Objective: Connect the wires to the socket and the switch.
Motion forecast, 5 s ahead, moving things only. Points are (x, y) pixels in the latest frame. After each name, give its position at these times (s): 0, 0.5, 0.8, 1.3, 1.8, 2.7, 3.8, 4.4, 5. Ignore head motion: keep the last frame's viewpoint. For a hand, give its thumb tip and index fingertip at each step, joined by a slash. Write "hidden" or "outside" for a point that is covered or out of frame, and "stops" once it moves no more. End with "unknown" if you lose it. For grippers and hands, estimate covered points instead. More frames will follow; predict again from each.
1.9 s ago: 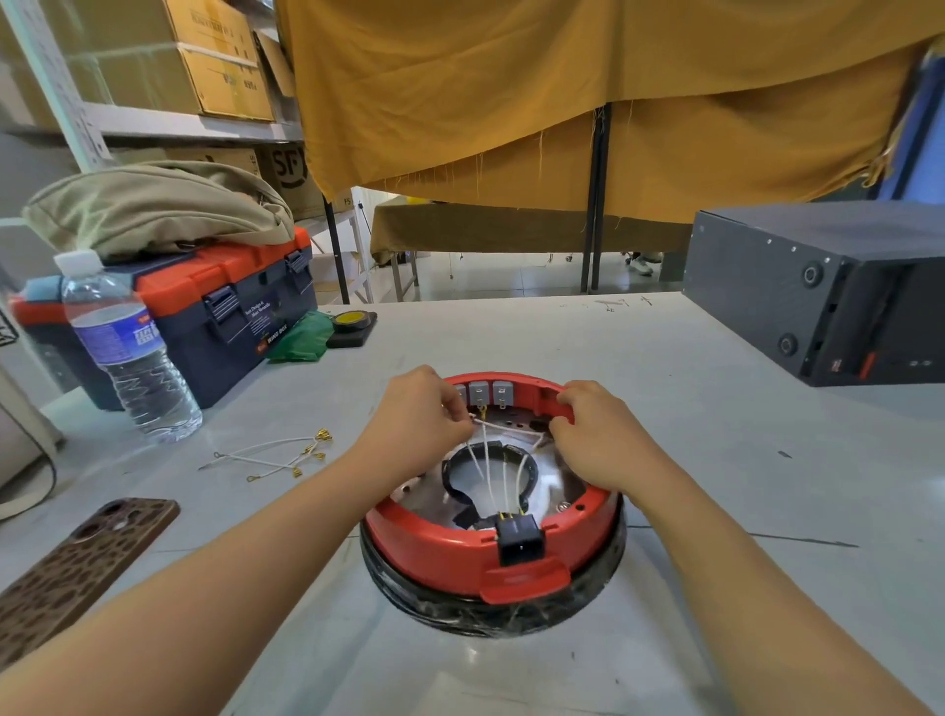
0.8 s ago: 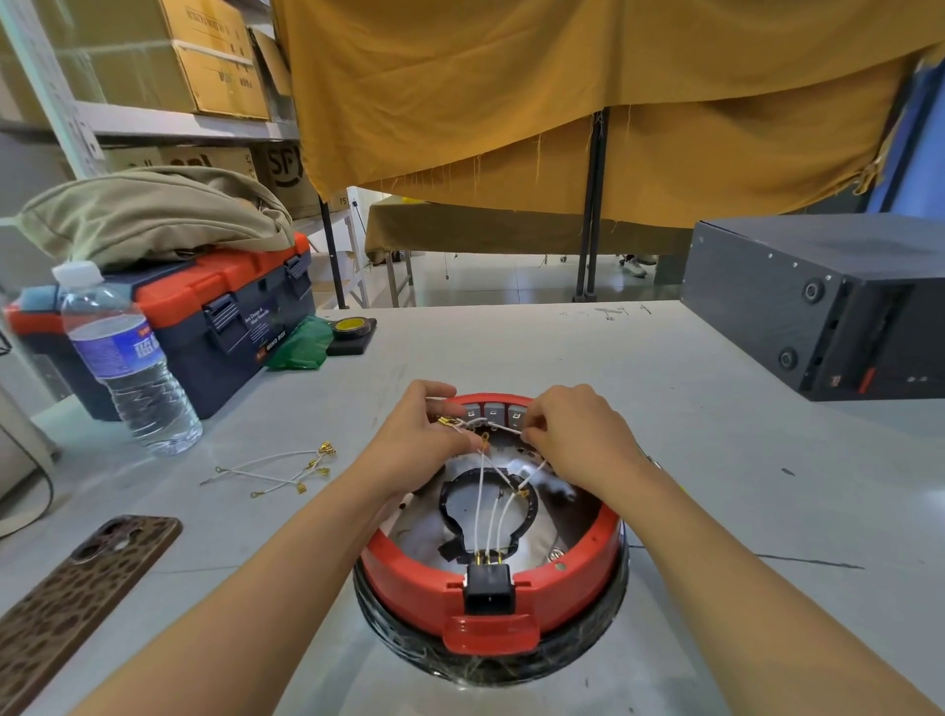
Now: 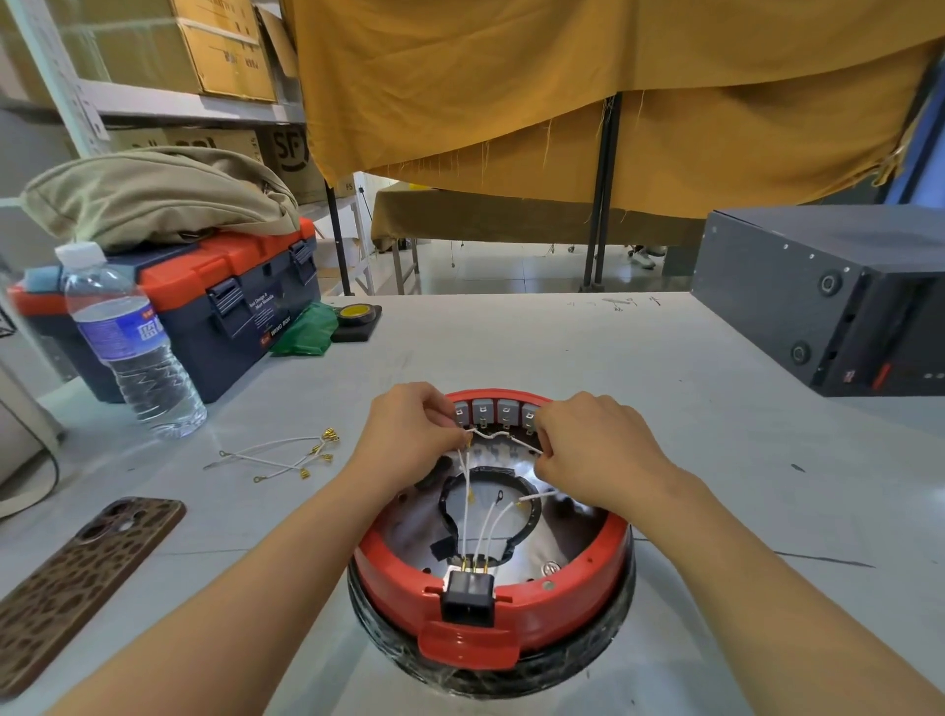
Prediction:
round red and black cooker base: (492, 542) (499, 536) (499, 532) (500, 535) (489, 529) (482, 526) (473, 534) stops
white wire with brass terminals: (505, 437) (525, 446) (535, 443) (537, 440) (528, 440) (531, 446) (545, 467) stops
left hand: (463, 431)/(456, 417) (493, 436)/(499, 418) (501, 436)/(507, 416) (495, 433)/(499, 413) (478, 424)/(488, 406) (489, 438)/(495, 428) (507, 441)/(513, 446) (511, 439)/(517, 440) (511, 439)/(517, 439)
right hand: (544, 446)/(549, 440) (551, 467)/(574, 467) (553, 439)/(570, 452) (527, 416)/(521, 377) (538, 406)/(528, 386) (508, 395)/(496, 379) (522, 406)/(513, 406) stops

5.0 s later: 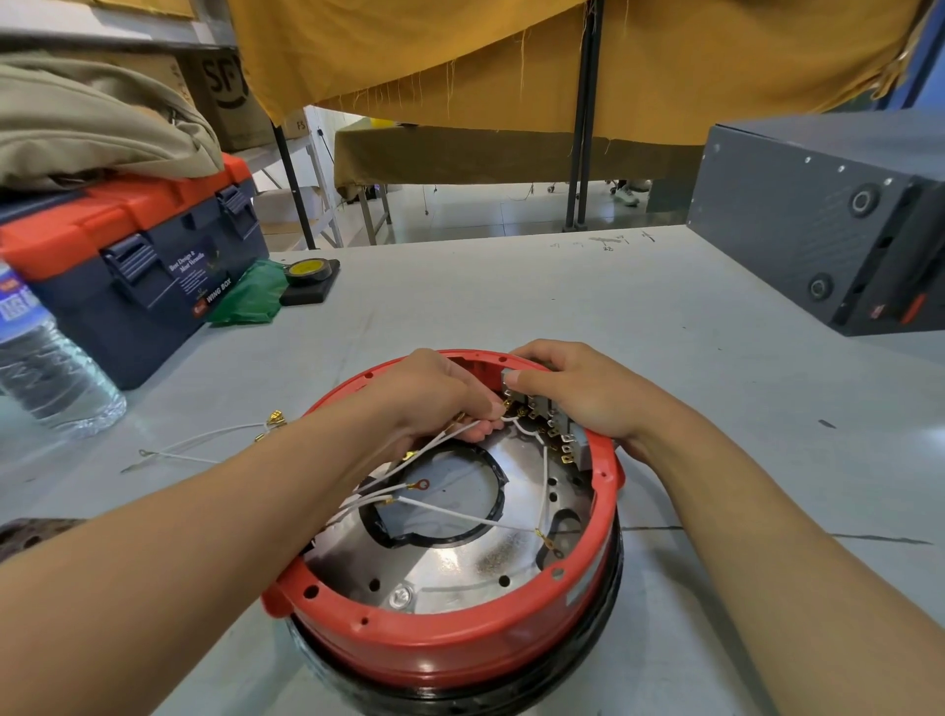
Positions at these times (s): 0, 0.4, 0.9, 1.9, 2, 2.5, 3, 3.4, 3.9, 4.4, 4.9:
white wire with brass terminals: (540, 443) (541, 440) (541, 441) (541, 438) (541, 437) (543, 441) (541, 446) (539, 447) (540, 448) (527, 459) (522, 459)
left hand: (491, 414)/(499, 414) (489, 413)/(498, 411) (484, 415)/(496, 418) (486, 405)/(498, 409) (490, 405)/(502, 406) (509, 402)/(522, 411) (520, 405)/(513, 427) (503, 405)/(514, 419) (519, 407)/(510, 422) (509, 411)/(518, 424) (506, 406)/(512, 424)
right hand: (502, 371)/(492, 372) (501, 371)/(492, 377) (504, 369)/(494, 383) stops

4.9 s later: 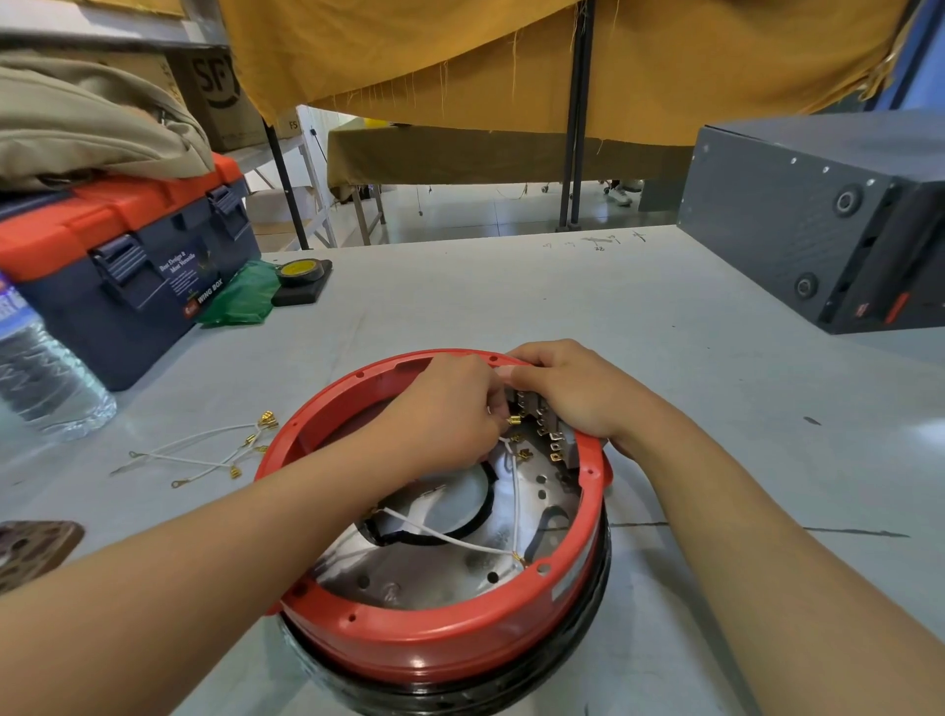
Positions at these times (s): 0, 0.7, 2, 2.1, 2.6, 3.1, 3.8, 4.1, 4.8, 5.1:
white wire with brass terminals: (512, 458) (515, 456) (524, 457) (524, 457) (530, 456) (529, 452) stops
left hand: (496, 405)/(502, 422) (496, 403)/(497, 421) (508, 409)/(499, 422) (508, 410)/(502, 423) (512, 408)/(502, 424) (514, 406)/(505, 424) (502, 372)/(499, 414) (501, 378)/(498, 413) (494, 409)/(505, 418) (499, 407)/(507, 417)
right hand: (494, 365)/(490, 387) (495, 365)/(491, 387) (499, 363)/(489, 385) (498, 365)/(490, 387) (497, 366)/(483, 381) (508, 370)/(522, 371) (508, 367)/(524, 370) (507, 368)/(523, 371) (505, 368)/(531, 372) (504, 367)/(532, 378)

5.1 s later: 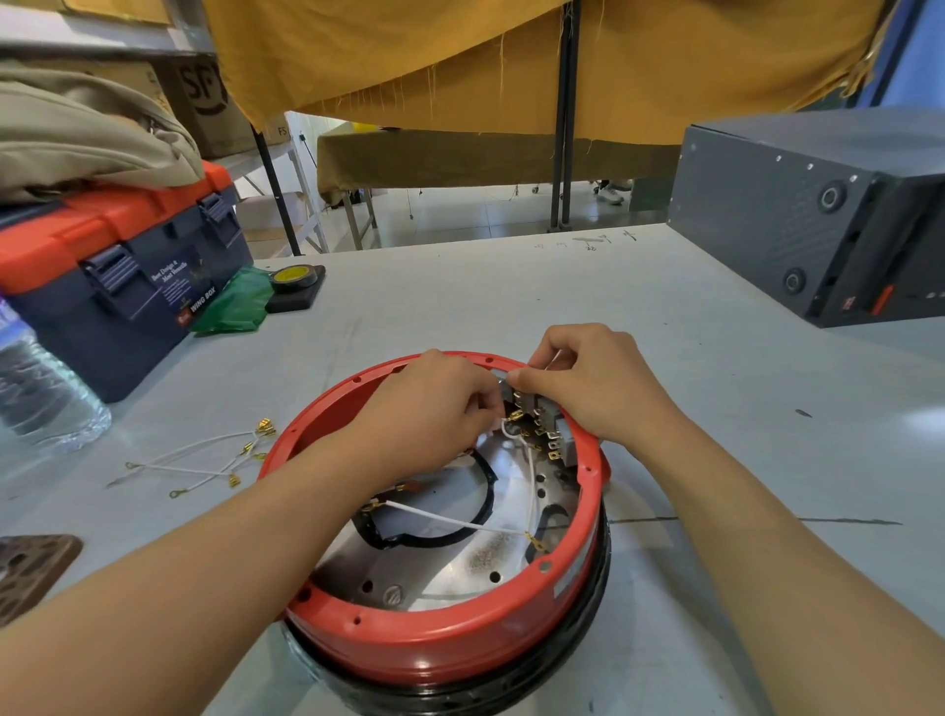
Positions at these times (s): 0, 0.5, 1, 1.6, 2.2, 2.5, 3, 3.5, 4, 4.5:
white wire with brass terminals: (527, 447) (530, 447) (539, 447) (531, 448) (526, 451) (519, 457) (503, 465) (506, 464) (506, 467) (516, 463)
left hand: (496, 407)/(504, 417) (491, 405)/(502, 420) (501, 403)/(505, 418) (510, 413)/(521, 424) (512, 413)/(509, 437) (518, 425)/(513, 438) (503, 437)/(517, 441) (511, 434)/(512, 445) stops

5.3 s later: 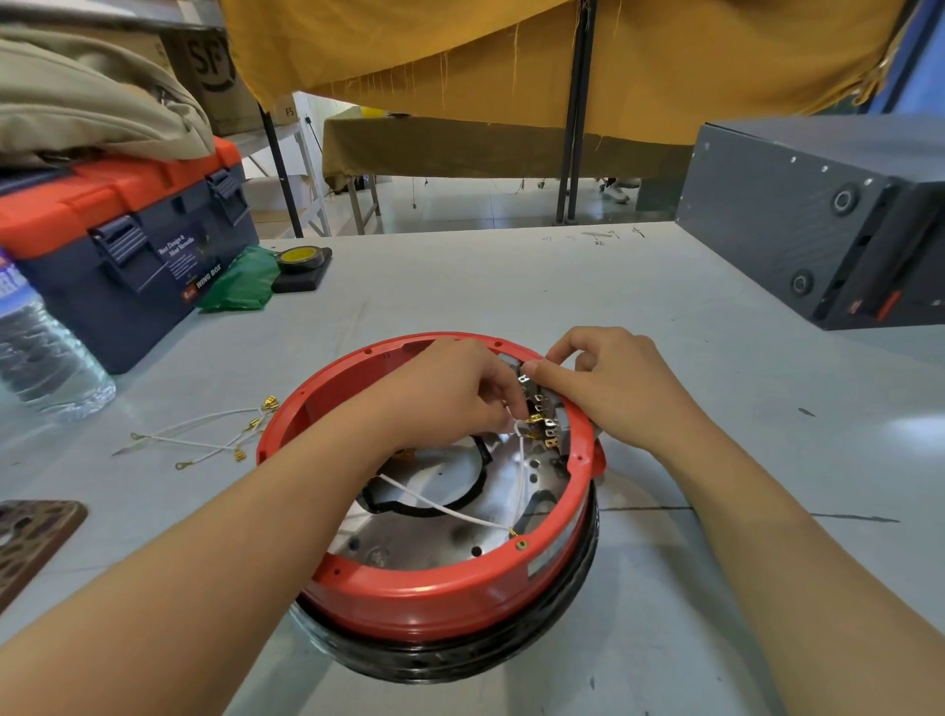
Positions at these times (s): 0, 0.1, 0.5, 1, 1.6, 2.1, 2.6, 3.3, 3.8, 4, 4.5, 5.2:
round red and black cooker base: (430, 499) (429, 500) (429, 500) (428, 500) (426, 500) (422, 502) (431, 482) stops
left hand: (509, 415)/(530, 418) (508, 415)/(527, 418) (517, 410)/(525, 417) (519, 410)/(527, 415) (536, 425)/(536, 429) (528, 434)/(531, 442) (536, 428)/(546, 435) (539, 419)/(543, 427) (545, 425)/(540, 431) (548, 429)/(539, 434) stops
right hand: (524, 354)/(543, 367) (523, 353)/(543, 366) (524, 354)/(540, 366) (523, 353)/(541, 365) (523, 357)/(547, 374) (524, 367)/(551, 390) (536, 356)/(556, 382) stops

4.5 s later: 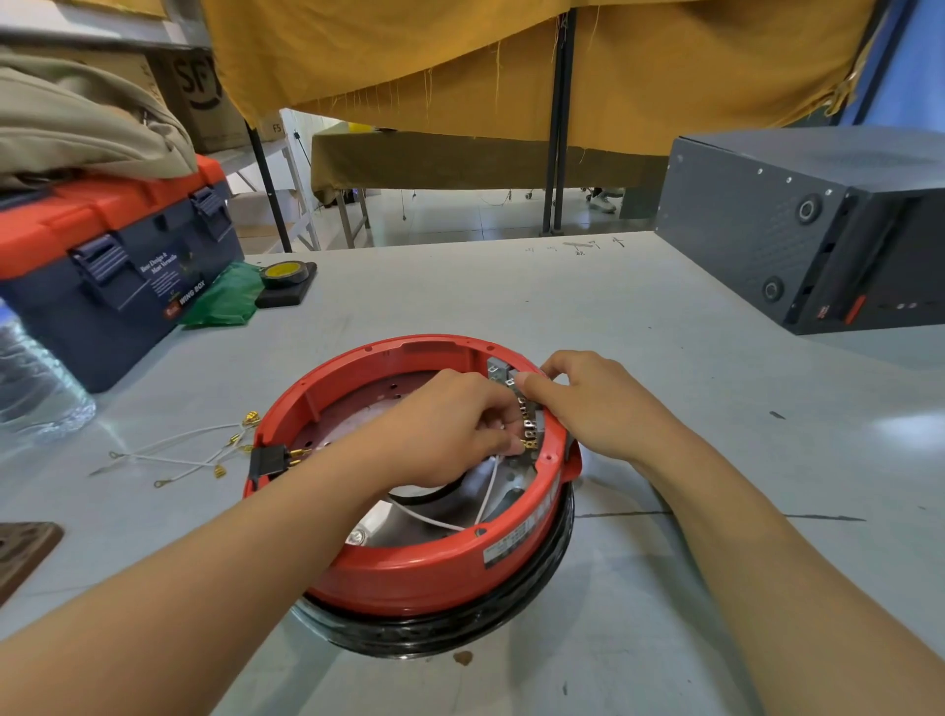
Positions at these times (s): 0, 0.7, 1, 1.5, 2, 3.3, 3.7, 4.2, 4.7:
left hand: (525, 438)/(514, 444) (526, 438)/(516, 441) (525, 439)/(513, 442) (518, 442)/(516, 439) (526, 443)/(511, 441) (519, 443)/(518, 450) (505, 426)/(521, 438) (504, 426)/(520, 438) (501, 422)/(514, 419)

